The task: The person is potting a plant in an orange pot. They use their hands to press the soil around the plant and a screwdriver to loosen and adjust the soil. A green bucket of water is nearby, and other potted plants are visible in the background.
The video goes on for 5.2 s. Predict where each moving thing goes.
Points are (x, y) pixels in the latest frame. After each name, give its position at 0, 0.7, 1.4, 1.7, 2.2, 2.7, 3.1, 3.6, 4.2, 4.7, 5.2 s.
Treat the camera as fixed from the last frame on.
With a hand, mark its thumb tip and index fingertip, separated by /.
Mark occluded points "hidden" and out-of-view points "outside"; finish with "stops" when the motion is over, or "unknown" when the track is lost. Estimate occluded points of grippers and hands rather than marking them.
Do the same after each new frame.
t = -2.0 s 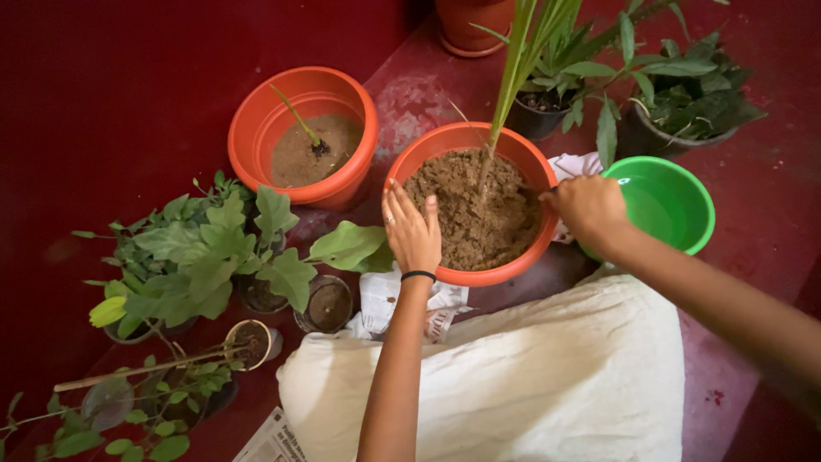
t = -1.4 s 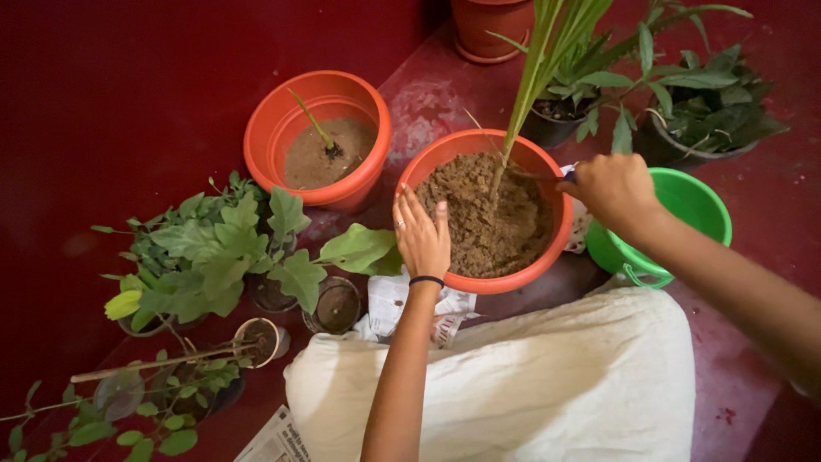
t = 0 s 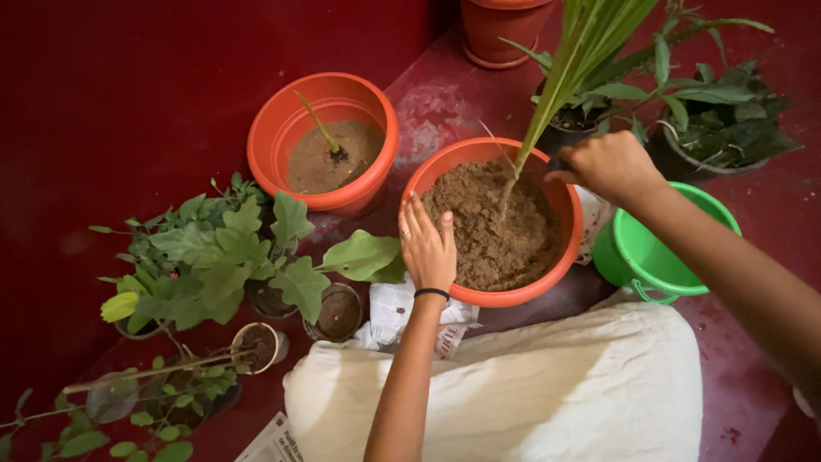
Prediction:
blue-handled screwdriver: (552, 166) (541, 182) (526, 185) (514, 190) (518, 173) (522, 157) (505, 179) (536, 156) (584, 120) (588, 164) (561, 159)
left hand: (448, 212)/(411, 193) (446, 211)/(409, 194) (437, 213)/(411, 195) (427, 218)/(412, 195) (425, 218)/(410, 197) (426, 217)/(411, 197) (426, 217)/(411, 197) (424, 218)/(410, 199) (421, 229)/(415, 204) (418, 222)/(411, 204) (419, 220)/(411, 204)
right hand: (548, 183)/(569, 163) (542, 193)/(575, 186) (531, 197)/(559, 185) (529, 203)/(546, 180) (525, 174)/(538, 157) (535, 167)/(541, 141) (525, 186)/(525, 160) (537, 138)/(536, 127) (574, 151)/(566, 135) (573, 204)/(565, 191) (559, 192)/(559, 178)

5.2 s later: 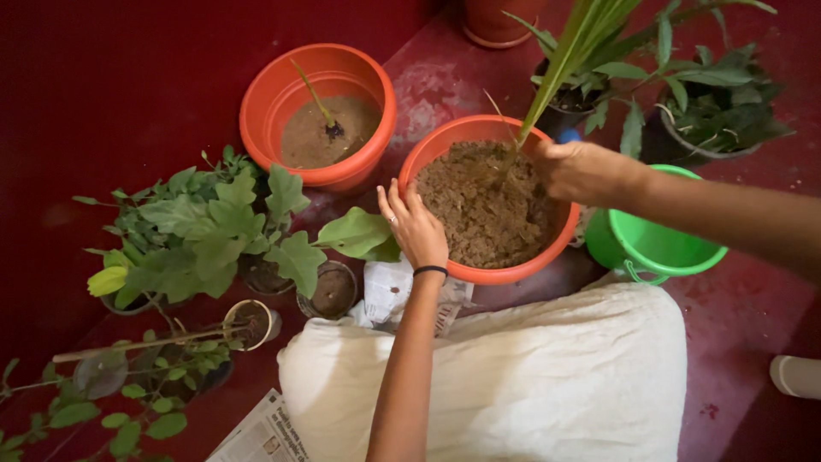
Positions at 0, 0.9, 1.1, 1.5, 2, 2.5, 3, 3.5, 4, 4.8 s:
blue-handled screwdriver: (564, 139) (566, 213) (564, 217) (546, 230) (530, 215) (511, 214) (513, 239) (573, 253) (706, 222) (646, 201)
left hand: (419, 199)/(411, 182) (419, 197)/(412, 179) (420, 196)/(412, 178) (419, 197)/(411, 179) (418, 197)/(409, 180) (417, 198)/(405, 183) (416, 202)/(403, 188) (564, 260)/(574, 239) (704, 224)/(715, 201) (653, 218)/(645, 203)
right hand: (561, 172)/(562, 158) (597, 206)/(579, 197) (594, 217)/(570, 203) (574, 233)/(564, 214) (557, 226)/(553, 204) (538, 225)/(543, 228) (529, 255)/(545, 254) (603, 257)/(598, 275) (754, 221)/(728, 224) (724, 157)/(732, 167)

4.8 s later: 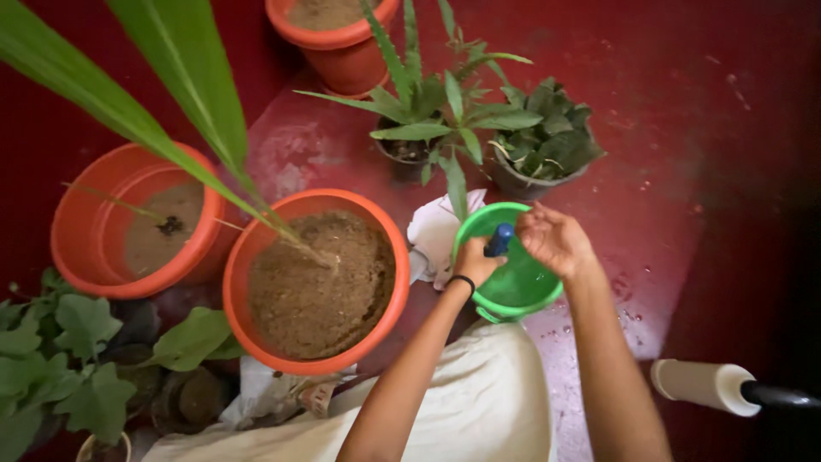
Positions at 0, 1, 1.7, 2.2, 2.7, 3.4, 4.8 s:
blue-handled screwdriver: (498, 244) (493, 241) (489, 227) (472, 238) (465, 246) (495, 306) (274, 386)
left hand: (506, 261)/(498, 245) (505, 256)/(504, 250) (506, 232)/(501, 226) (473, 228)/(471, 222) (470, 236)/(460, 232) (501, 330)/(503, 302) (254, 404)/(253, 398)
right hand: (539, 203)/(543, 214) (524, 212)/(524, 222) (502, 260)/(500, 249) (510, 268)/(508, 269) (518, 264)/(514, 248) (526, 270)/(520, 260) (502, 276)/(500, 265)

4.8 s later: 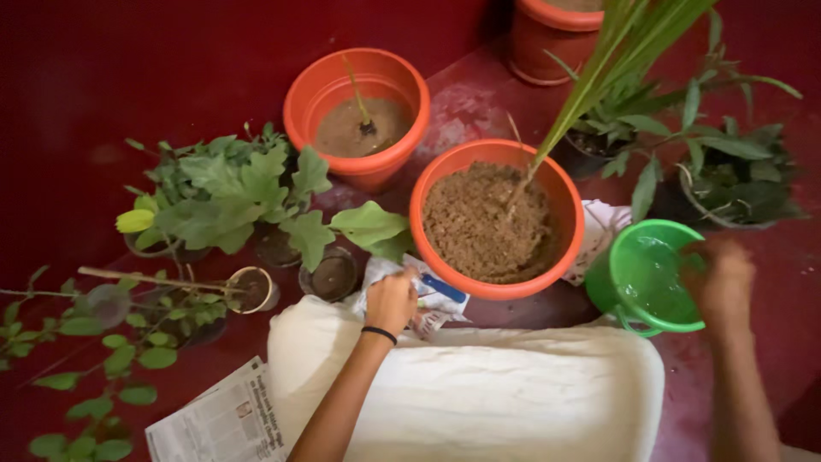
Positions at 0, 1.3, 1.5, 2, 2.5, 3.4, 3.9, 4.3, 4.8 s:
left hand: (412, 287)/(411, 283) (398, 184)/(394, 184) (398, 183)/(392, 183) (402, 184)/(392, 187) (403, 184)/(391, 187) (408, 199)/(413, 185) stops
right hand: (689, 264)/(692, 253) (444, 237)/(434, 206) (448, 222)/(447, 191) (441, 222)/(439, 188) (450, 201)/(461, 169) (437, 210)/(446, 182) (432, 216)/(434, 191) (439, 214)/(439, 184) (442, 211)/(445, 184)

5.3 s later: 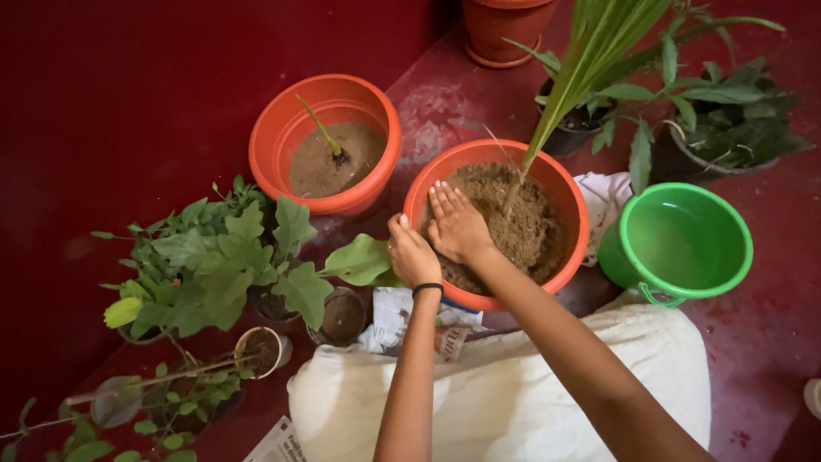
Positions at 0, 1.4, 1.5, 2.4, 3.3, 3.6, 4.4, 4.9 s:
right hand: (431, 222)/(435, 187) (432, 217)/(443, 185) (432, 216)/(442, 185) (424, 226)/(429, 201) (427, 218)/(440, 186) (431, 212)/(447, 180) (427, 222)/(435, 192) (429, 229)/(423, 202)

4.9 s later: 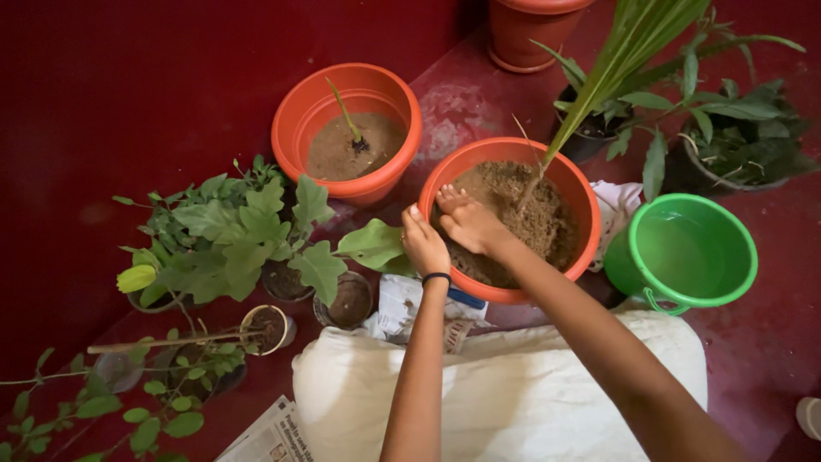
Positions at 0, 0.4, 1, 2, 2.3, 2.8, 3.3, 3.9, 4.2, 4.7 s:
right hand: (446, 217)/(442, 190) (446, 230)/(440, 203) (447, 246)/(438, 217) (446, 237)/(445, 205) (442, 221)/(446, 188) (439, 220)/(446, 189) (442, 206)/(458, 176) (443, 239)/(434, 214) (442, 232)/(432, 208) (445, 224)/(434, 203)

